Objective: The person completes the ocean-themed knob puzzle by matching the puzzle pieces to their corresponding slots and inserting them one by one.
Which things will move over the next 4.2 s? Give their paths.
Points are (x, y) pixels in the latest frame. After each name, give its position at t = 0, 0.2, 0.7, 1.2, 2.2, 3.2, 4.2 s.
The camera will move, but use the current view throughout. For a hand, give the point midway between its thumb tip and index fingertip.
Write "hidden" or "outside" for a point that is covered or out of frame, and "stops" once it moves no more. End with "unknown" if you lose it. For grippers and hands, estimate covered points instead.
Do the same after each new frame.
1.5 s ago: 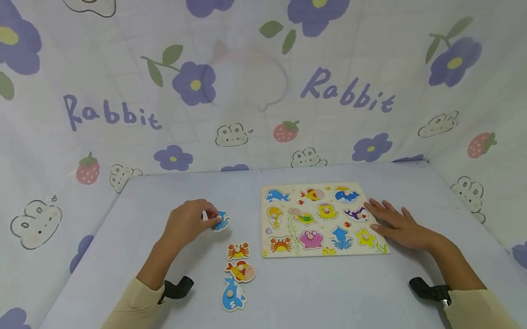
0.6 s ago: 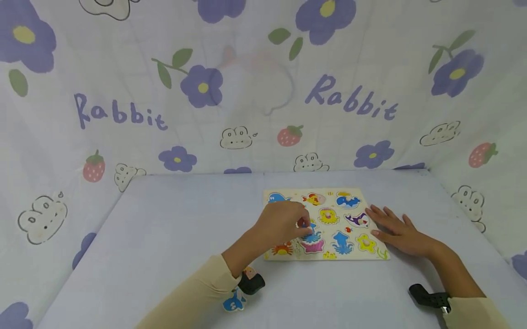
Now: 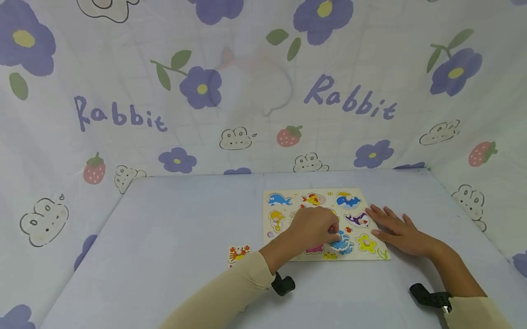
left hand: (335, 232) (338, 233) (341, 236) (340, 235) (334, 222) (258, 227) (246, 246)

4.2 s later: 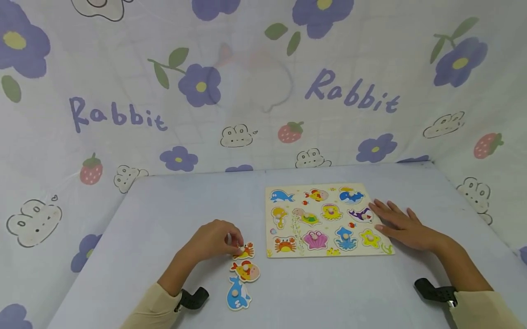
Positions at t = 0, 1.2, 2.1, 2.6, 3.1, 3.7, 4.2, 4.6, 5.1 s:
orange crab puzzle piece: (243, 250) (243, 251) (252, 244) (271, 245) (283, 245) stops
left hand: (249, 242) (250, 243) (257, 237) (275, 239) (285, 239) (288, 238) (288, 238) (285, 233) (261, 236)

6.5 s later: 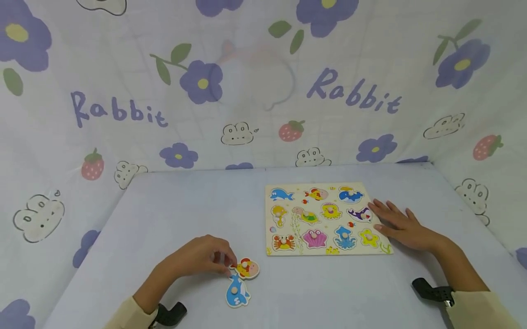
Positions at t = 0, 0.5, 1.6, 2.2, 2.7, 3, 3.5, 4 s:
red and yellow fish puzzle piece: (245, 268) (247, 268) (248, 268) (250, 263) (268, 230) (284, 215) (301, 203) (311, 194)
left hand: (242, 261) (244, 259) (253, 256) (257, 251) (273, 224) (289, 211) (305, 200) (312, 190)

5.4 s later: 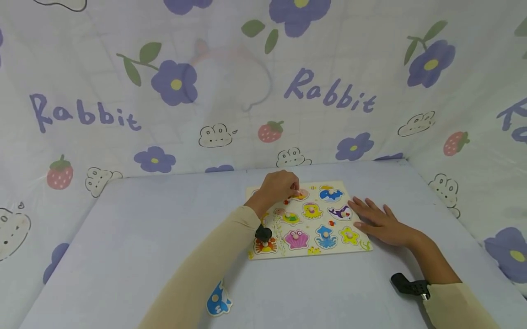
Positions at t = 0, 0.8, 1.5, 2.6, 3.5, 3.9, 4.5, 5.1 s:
left hand: (299, 190) (299, 190) (300, 191) (300, 191) (299, 189) (300, 190) (273, 187) (242, 216)

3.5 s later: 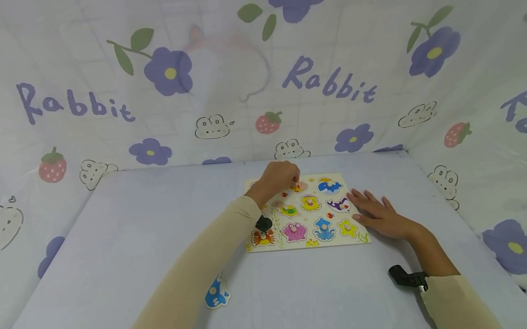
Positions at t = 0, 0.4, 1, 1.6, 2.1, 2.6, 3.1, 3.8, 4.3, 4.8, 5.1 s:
blue dolphin puzzle piece: (216, 292) (216, 292) (216, 292) (216, 292) (216, 292) (215, 292) (213, 283) (210, 262) (207, 258) stops
left hand: (298, 182) (298, 183) (271, 180) (240, 210) (224, 254) (222, 282) (223, 274) (220, 254) (217, 247) stops

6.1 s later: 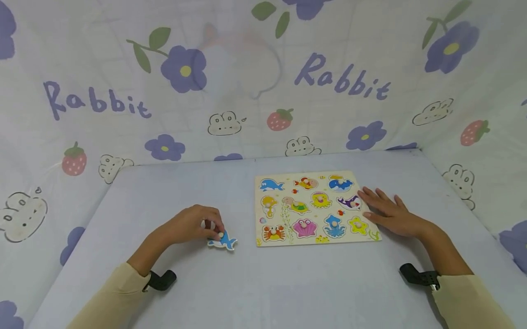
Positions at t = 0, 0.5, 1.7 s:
blue dolphin puzzle piece: (221, 239) (243, 198) (269, 185)
left hand: (232, 229) (251, 193) (273, 181)

